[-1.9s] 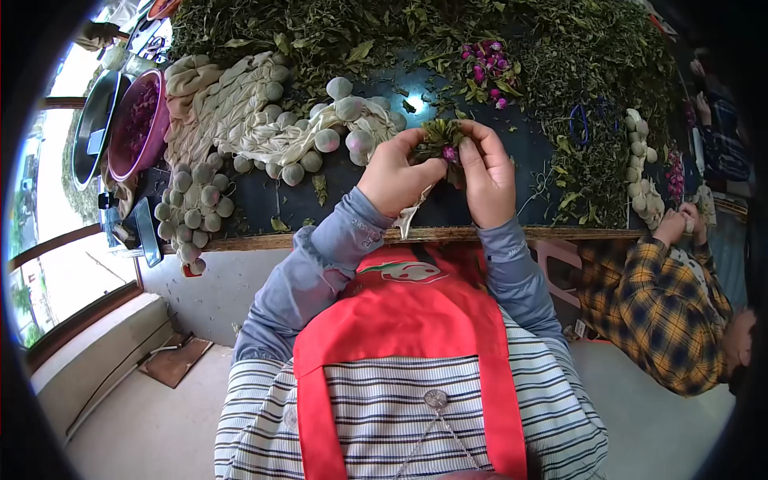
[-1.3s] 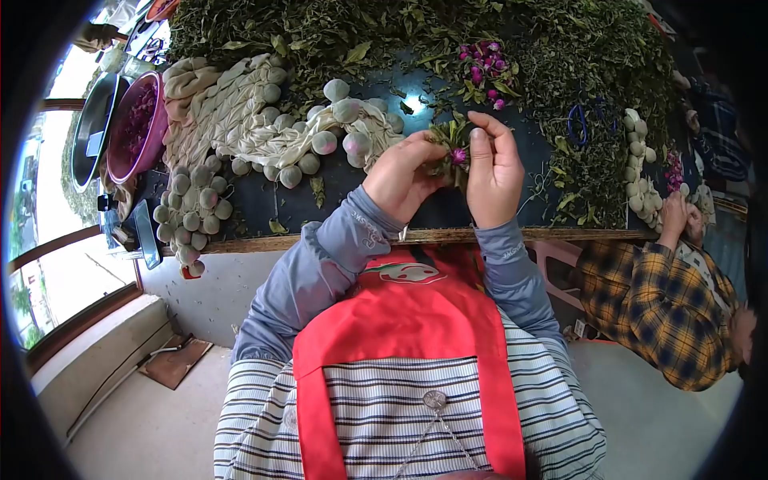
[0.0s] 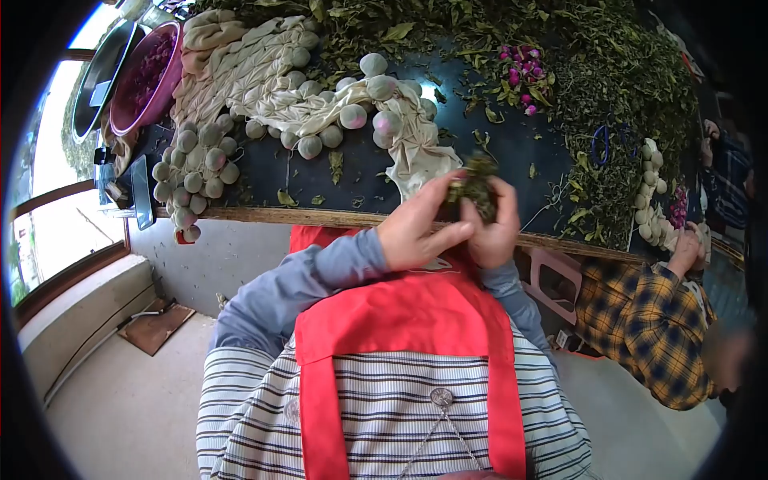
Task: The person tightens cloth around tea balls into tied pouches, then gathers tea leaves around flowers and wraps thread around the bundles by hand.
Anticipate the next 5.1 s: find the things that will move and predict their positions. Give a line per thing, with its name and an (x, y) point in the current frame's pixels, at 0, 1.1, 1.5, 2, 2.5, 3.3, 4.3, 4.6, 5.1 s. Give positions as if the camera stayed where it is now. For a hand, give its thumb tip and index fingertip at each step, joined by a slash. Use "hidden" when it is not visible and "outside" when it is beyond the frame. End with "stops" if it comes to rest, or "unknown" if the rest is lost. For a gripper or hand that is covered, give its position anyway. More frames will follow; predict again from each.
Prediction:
tea leaf bundle with purple flower: (473, 188) (411, 170) (412, 159) hidden hidden hidden hidden hidden hidden
cream cloth with tied tea balls: (358, 110) (360, 103) (360, 105) (350, 102) (345, 96) (292, 113) (257, 127) (246, 115) (258, 122)
left hand: (465, 231)/(464, 182) (394, 170)/(391, 162) (399, 185)/(398, 177) (412, 156)/(406, 153) (400, 171)/(403, 164) (336, 133)/(324, 75) (340, 163)/(351, 78) (353, 133)/(364, 54) (389, 165)/(398, 134)
right hand: (467, 202)/(489, 178) (400, 177)/(418, 163) (407, 180)/(420, 167) (418, 181)/(432, 163) (434, 202)/(438, 189) (352, 210)/(361, 207) (370, 161)/(378, 145) (333, 208)/(343, 216) (357, 220)/(367, 229)

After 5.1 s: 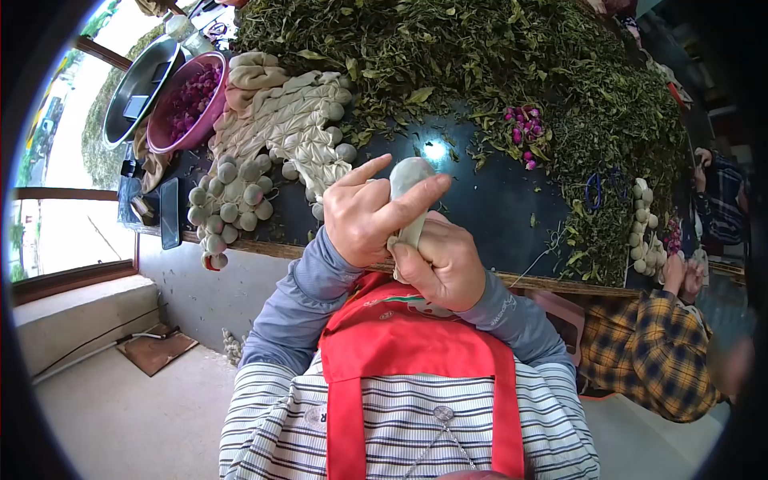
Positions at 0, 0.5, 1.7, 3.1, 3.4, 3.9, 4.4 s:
cream cloth with tied tea balls: (329, 166) (328, 171) (327, 177) (341, 186) (333, 186) (345, 197) (361, 201)
left hand: (419, 213)/(428, 188) (412, 214)/(399, 210) (409, 216)/(396, 225) (450, 235)/(447, 199) (436, 234)/(427, 223) (439, 246)/(430, 248) (444, 245)/(442, 243)
right hand: (395, 254)/(401, 262) (395, 205)/(404, 169) (389, 192)/(378, 169) (416, 219)/(406, 204) (427, 244)/(419, 199) (459, 243)/(452, 216) (446, 205)/(449, 210)

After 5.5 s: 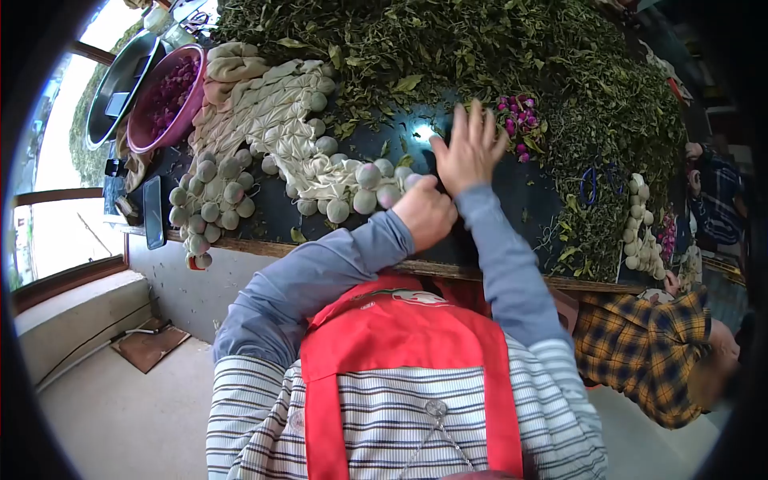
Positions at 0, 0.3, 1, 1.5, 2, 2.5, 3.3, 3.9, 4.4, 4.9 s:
cream cloth with tied tea balls: (340, 180) (301, 175) (310, 202) (314, 202) (318, 200) (324, 192) (341, 200) (350, 198) (326, 194) (323, 201)
thin white thread: hidden hidden hidden hidden hidden hidden (529, 255) (501, 239) (460, 218) hidden
left hand: (446, 215)/(445, 213) (310, 198)/(322, 201) (392, 221)/(398, 218) (391, 223)/(403, 212) (396, 224)/(411, 230) (403, 225)/(412, 217) (421, 227)/(424, 235) (438, 248)/(450, 251) (411, 198)/(426, 212) (416, 225)/(415, 234)
right hand: (434, 134)/(460, 108) (371, 228)/(360, 199) (400, 203)/(403, 164) (392, 206)/(410, 162) (405, 222)/(394, 168) (395, 207)/(414, 179) (562, 235)/(563, 235) (461, 240)/(461, 235) (496, 218)/(495, 194) (450, 220)/(449, 216)

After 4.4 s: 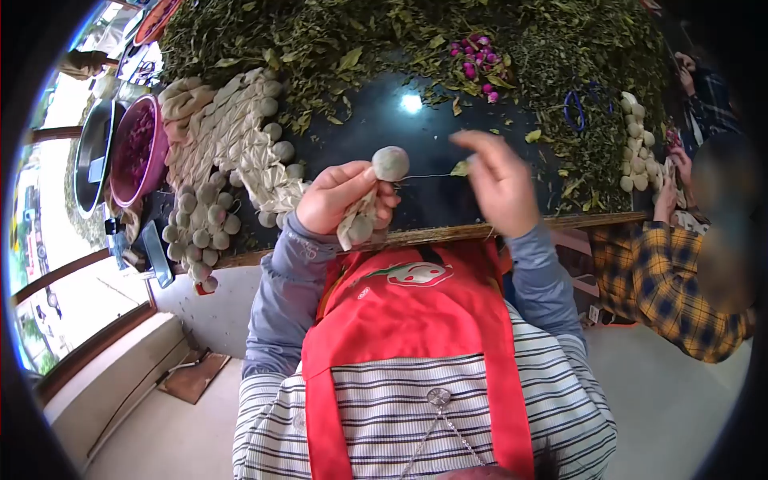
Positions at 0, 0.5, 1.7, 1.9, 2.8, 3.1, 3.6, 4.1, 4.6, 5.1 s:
cream cloth with tied tea balls: (282, 192) (281, 200) (277, 205) (274, 204) (284, 197) (254, 181) (253, 150) (260, 163) (245, 158) (260, 160)
thin white thread: (426, 176) hidden hidden (401, 202) (434, 201) (426, 166) hidden hidden hidden hidden
small bunch of green tea sprigs: hidden hidden hidden hidden hidden hidden hidden hidden (330, 1) (404, 137)
left hand: (368, 171)/(388, 181) (377, 197)/(381, 206) (386, 204)/(387, 210) (341, 176)/(364, 187) (401, 223)/(406, 221) (332, 172)/(337, 165) (288, 167)/(280, 162) (269, 186)/(267, 178) (296, 189)/(278, 172) (293, 174)/(256, 155)
right hand: (469, 167)/(459, 141) (416, 181)/(414, 178) (381, 198)/(361, 171) (390, 188)/(370, 166) (481, 154)/(473, 156) (377, 219)/(367, 201) (600, 116)/(600, 110) (510, 23)/(506, 8) outside (434, 150)/(428, 140)

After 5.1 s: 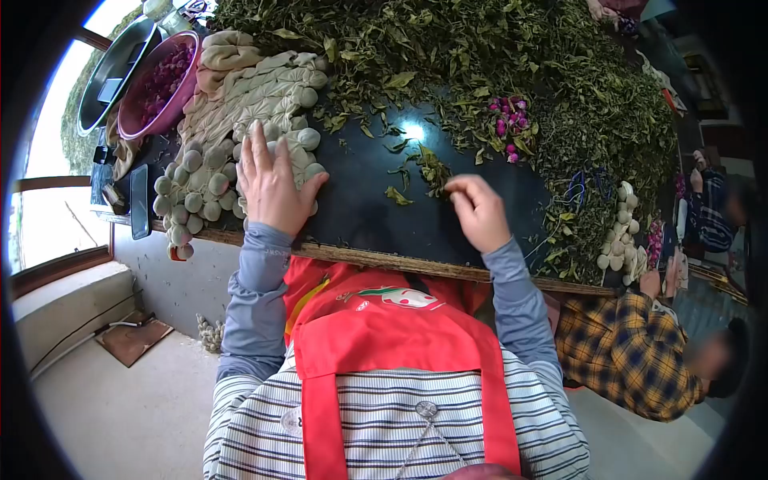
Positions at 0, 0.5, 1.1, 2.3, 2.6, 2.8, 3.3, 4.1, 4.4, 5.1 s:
cream cloth with tied tea balls: (288, 144) (277, 173) stops
small bunch of green tea sprigs: (430, 170) (406, 157) (404, 200) (412, 192) (400, 199) (399, 202) (448, 206) (441, 239) (413, 217) (396, 202)
left hand: (316, 170)/(288, 138) (395, 209)/(396, 186) (344, 169)/(360, 183) (407, 191)/(416, 201) (396, 184)/(404, 183) (397, 194)/(407, 199) (445, 219)/(447, 215) (431, 245)/(432, 240) (405, 223)/(407, 219) (391, 205)/(396, 202)
right hand: (453, 191)/(450, 180) (414, 137)/(420, 132) (421, 200)/(424, 195) (443, 189)/(444, 191) (459, 176)/(458, 175) (494, 192)/(493, 188) (448, 203)/(452, 195) (481, 220)/(486, 216) (459, 218)/(464, 216) (446, 179)/(450, 180)

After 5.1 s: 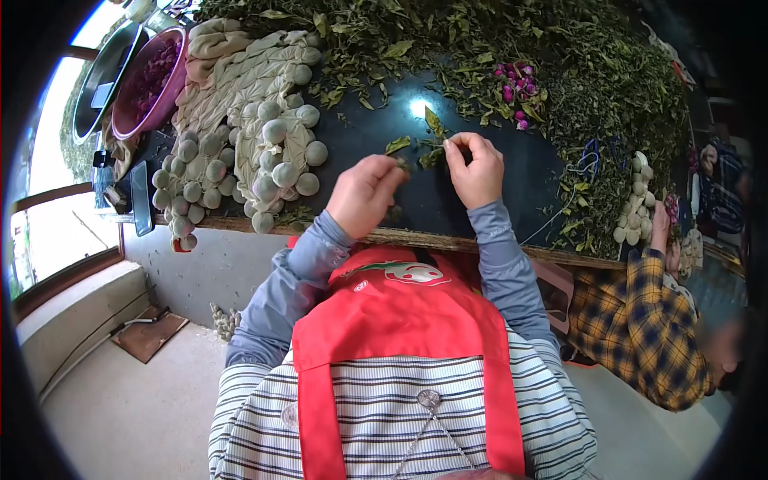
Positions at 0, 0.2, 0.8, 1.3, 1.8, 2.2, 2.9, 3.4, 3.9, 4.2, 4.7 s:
small bunch of green tea sprigs: (400, 174) (430, 182) (448, 173) (449, 183) (435, 175) (430, 157) (424, 183) (414, 145) (401, 137) (414, 133) (417, 136)
left hand: (395, 177)/(400, 174) (420, 189)/(420, 184) (440, 191)/(439, 186) (429, 203)/(431, 198) (423, 186)/(428, 179) (421, 155)/(433, 160) (419, 170)/(430, 179) (406, 145)/(407, 152) (396, 140)/(401, 150) (407, 136)/(416, 150) (404, 142)/(405, 137)
right hand: (453, 148)/(456, 149) (455, 155)/(460, 155) (502, 164)/(507, 163) (462, 160)/(466, 154) (440, 156)/(442, 152) (436, 172)/(434, 165) (431, 188)/(439, 186) (419, 148)/(423, 147) (463, 113)/(463, 104) (437, 135)/(442, 133) (430, 140)/(433, 130)

